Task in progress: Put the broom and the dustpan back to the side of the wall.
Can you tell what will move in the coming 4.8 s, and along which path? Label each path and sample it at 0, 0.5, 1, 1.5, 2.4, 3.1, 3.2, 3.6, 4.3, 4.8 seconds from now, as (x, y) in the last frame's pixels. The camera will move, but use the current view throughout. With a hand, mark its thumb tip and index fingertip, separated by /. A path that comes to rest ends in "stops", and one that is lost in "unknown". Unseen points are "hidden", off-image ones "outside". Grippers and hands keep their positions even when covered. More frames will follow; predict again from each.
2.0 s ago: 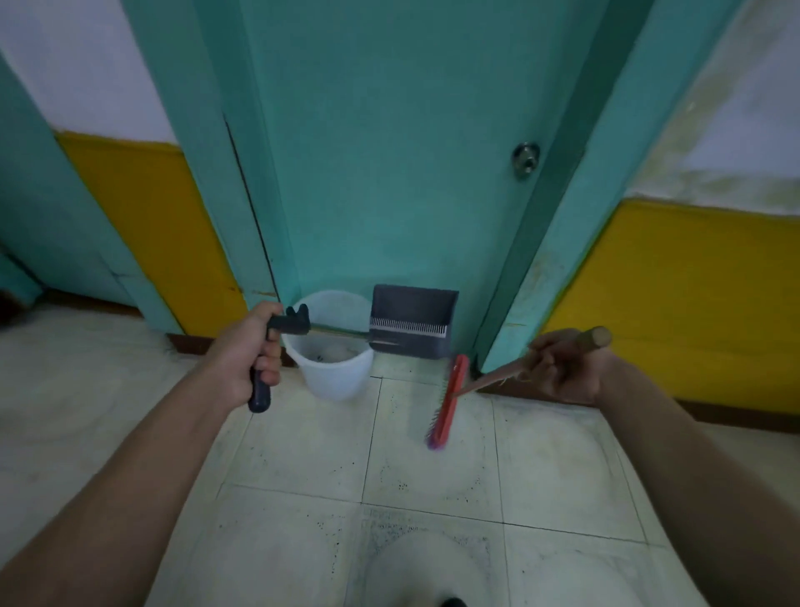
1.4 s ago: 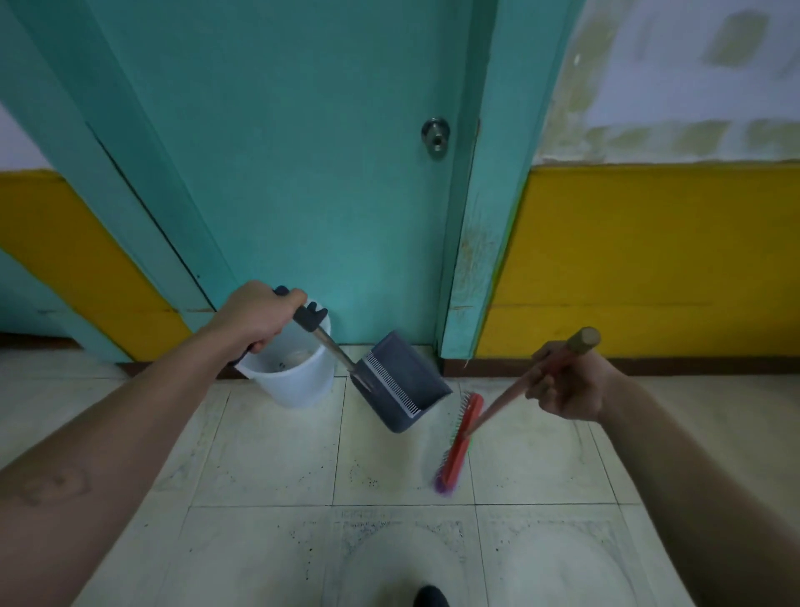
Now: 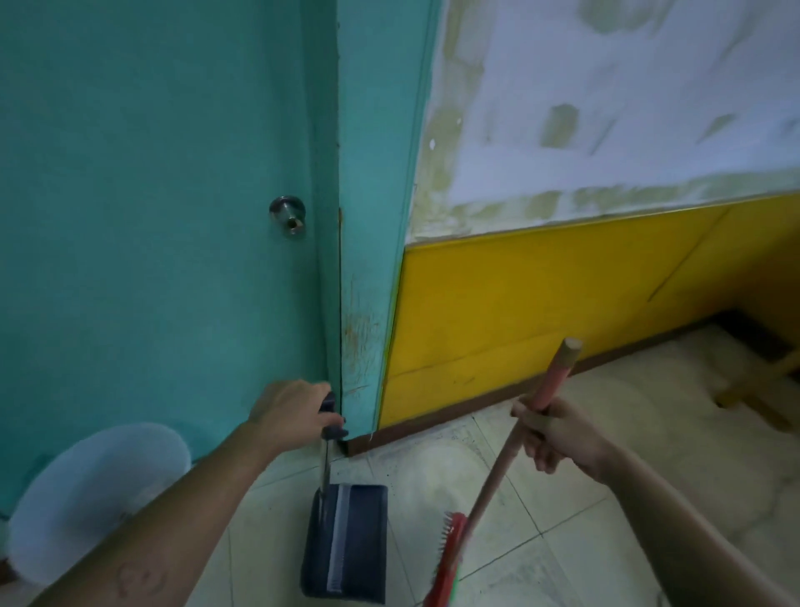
dark gray long-handled dustpan: (346, 541) (397, 449) (495, 426) (497, 397) (454, 376) (442, 373) (445, 373) (459, 377) (453, 382) (453, 380)
red broom with wooden handle: (458, 551) (472, 444) (554, 406) (579, 403) (484, 371) (459, 357) (466, 357) (486, 357) (471, 364) (476, 363)
left hand: (344, 415)/(321, 406) (407, 373)/(389, 363) (471, 349)/(461, 343) (475, 346)/(472, 339) (446, 328)/(446, 302) (442, 361)/(419, 347) (444, 360)/(419, 349) (451, 371)/(427, 363) (451, 366)/(427, 361) (447, 370)/(421, 365)
right hand: (514, 407)/(517, 433) (553, 373)/(550, 375) (582, 349)/(585, 358) (591, 354)/(587, 358) (501, 329)/(503, 335) (454, 318)/(457, 317) (452, 317)/(456, 318) (455, 314)/(467, 315) (452, 328)/(452, 322) (456, 319)/(462, 323)

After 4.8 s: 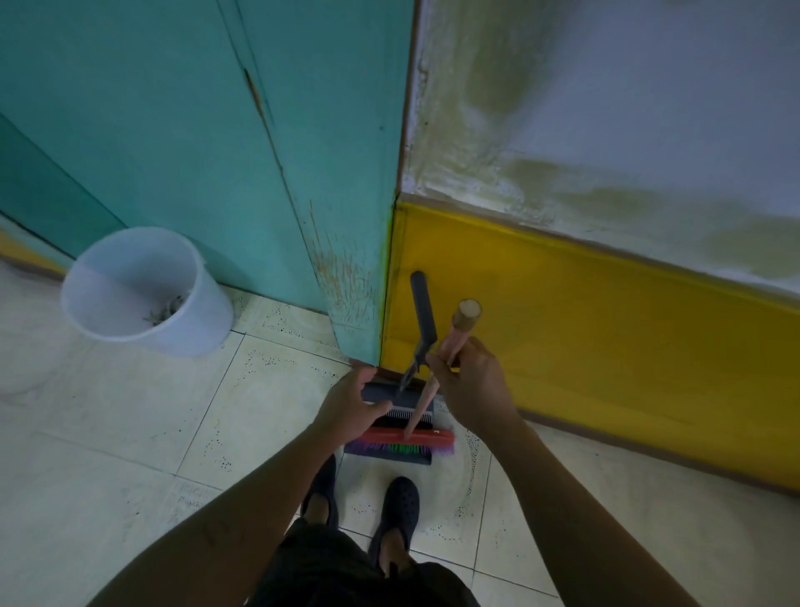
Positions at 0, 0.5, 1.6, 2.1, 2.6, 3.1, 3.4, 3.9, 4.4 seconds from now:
dark gray long-handled dustpan: (395, 417) (388, 418) (390, 412) (398, 413) (397, 414) (394, 412) (399, 415) (413, 410) (415, 415)
red broom with wooden handle: (408, 433) (394, 450) (397, 429) (408, 428) (404, 425) (403, 406) (398, 410) (419, 415) (421, 421)
left hand: (393, 400)/(375, 367) (383, 396)/(368, 365) (391, 394)/(375, 362) (410, 391)/(395, 360) (429, 385)/(405, 339) (432, 375)/(424, 355) (440, 386)/(434, 364) (463, 384)/(458, 353) (457, 389)/(451, 356)
right hand: (432, 351)/(444, 361) (421, 352)/(430, 357) (415, 350)/(436, 339) (425, 349)/(436, 344) (421, 358)/(428, 353) (419, 353)/(425, 339) (430, 361)/(434, 351) (450, 383)/(478, 342) (441, 377)/(448, 352)

